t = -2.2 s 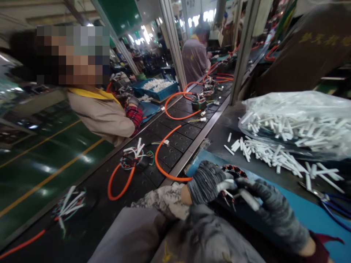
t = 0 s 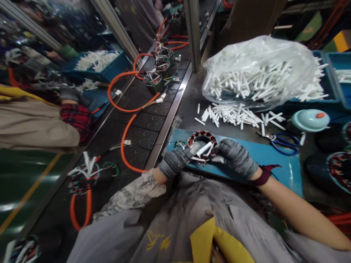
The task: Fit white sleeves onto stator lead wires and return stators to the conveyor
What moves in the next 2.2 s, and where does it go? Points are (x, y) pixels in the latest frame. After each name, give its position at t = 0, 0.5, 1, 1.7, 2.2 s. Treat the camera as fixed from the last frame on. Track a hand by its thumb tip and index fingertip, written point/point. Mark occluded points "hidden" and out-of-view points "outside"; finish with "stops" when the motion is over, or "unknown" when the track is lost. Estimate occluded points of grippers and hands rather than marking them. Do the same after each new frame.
short white sleeve: hidden hidden (230, 151) (215, 150) (208, 155)
left hand: (185, 156)/(198, 148) (201, 170)/(207, 140) (192, 163)/(199, 156) (189, 158)/(202, 154) (191, 154)/(201, 153)
right hand: (211, 157)/(211, 152) (231, 117)/(234, 109) (232, 151)/(230, 148) (217, 152)/(210, 147) (215, 157)/(211, 156)

